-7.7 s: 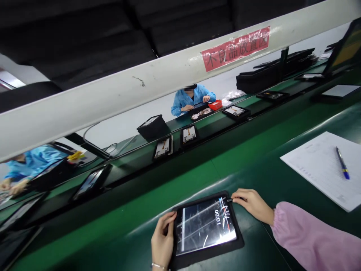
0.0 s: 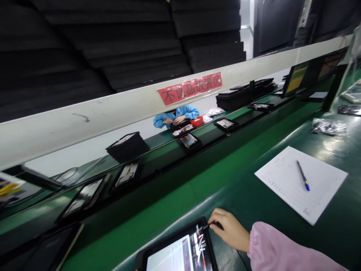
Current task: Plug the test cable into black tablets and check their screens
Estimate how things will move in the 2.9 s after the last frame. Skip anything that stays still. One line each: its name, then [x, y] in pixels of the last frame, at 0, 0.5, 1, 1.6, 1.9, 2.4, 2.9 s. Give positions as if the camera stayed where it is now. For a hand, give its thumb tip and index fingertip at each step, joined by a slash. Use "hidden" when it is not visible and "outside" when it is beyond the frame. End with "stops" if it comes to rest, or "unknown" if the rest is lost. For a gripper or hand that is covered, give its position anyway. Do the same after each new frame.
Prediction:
black tablet on foam pad: [176, 254] [178, 268] [176, 269] [177, 267] [177, 269] [179, 268] outside

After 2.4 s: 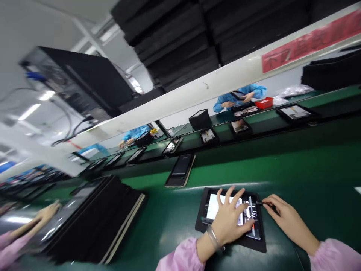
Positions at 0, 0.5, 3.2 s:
black test cable: [261, 203] [259, 203] [309, 215]
black tablet on foam pad: [232, 214] [229, 216] [285, 142]
black tablet on foam pad: [182, 167] [182, 167] [213, 163]
left hand: [253, 223]/[250, 207] [252, 241]/[250, 194] [205, 183]/[204, 180]
right hand: [263, 205]/[262, 207] [262, 205]/[261, 205] [322, 221]/[309, 222]

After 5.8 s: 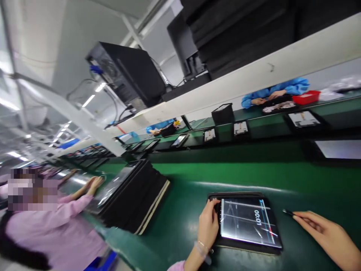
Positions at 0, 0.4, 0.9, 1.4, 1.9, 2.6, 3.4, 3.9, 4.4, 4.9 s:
black test cable: [289, 213] [289, 214] [287, 212] [285, 207] [307, 233] [308, 235] stops
black tablet on foam pad: [246, 221] [248, 223] [249, 224] [250, 224] [264, 244] [268, 248] [272, 249] stops
left hand: [212, 210]/[219, 202] [212, 213]/[218, 202] [213, 214]/[220, 202] [214, 214]/[220, 203] [220, 222]/[227, 211] outside/[290, 270] outside outside outside [293, 265]/[289, 251]
right hand: [296, 221]/[294, 219] [295, 217]/[291, 219] [294, 212]/[285, 211] [291, 208]/[281, 209] [309, 233]/[307, 237] [314, 238]/[309, 239] [315, 237]/[311, 243] [317, 238]/[315, 246] [317, 237]/[313, 244] [315, 236]/[312, 244]

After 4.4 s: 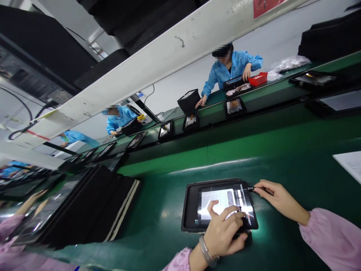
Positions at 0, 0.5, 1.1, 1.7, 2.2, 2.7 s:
black test cable: [252, 189] [252, 188] [252, 188] [251, 188] [275, 176] [255, 191]
black tablet on foam pad: [224, 206] [226, 207] [225, 207] [220, 207] [216, 200] hidden
left hand: [244, 234]/[243, 228] [240, 212]/[238, 204] [251, 221]/[245, 199] [263, 235]/[252, 192] [250, 228]/[245, 193] unknown
right hand: [254, 188]/[253, 193] [254, 188]/[254, 193] [254, 189]/[254, 192] [255, 186]/[254, 193] [275, 178]/[273, 184] [258, 191]/[258, 196]

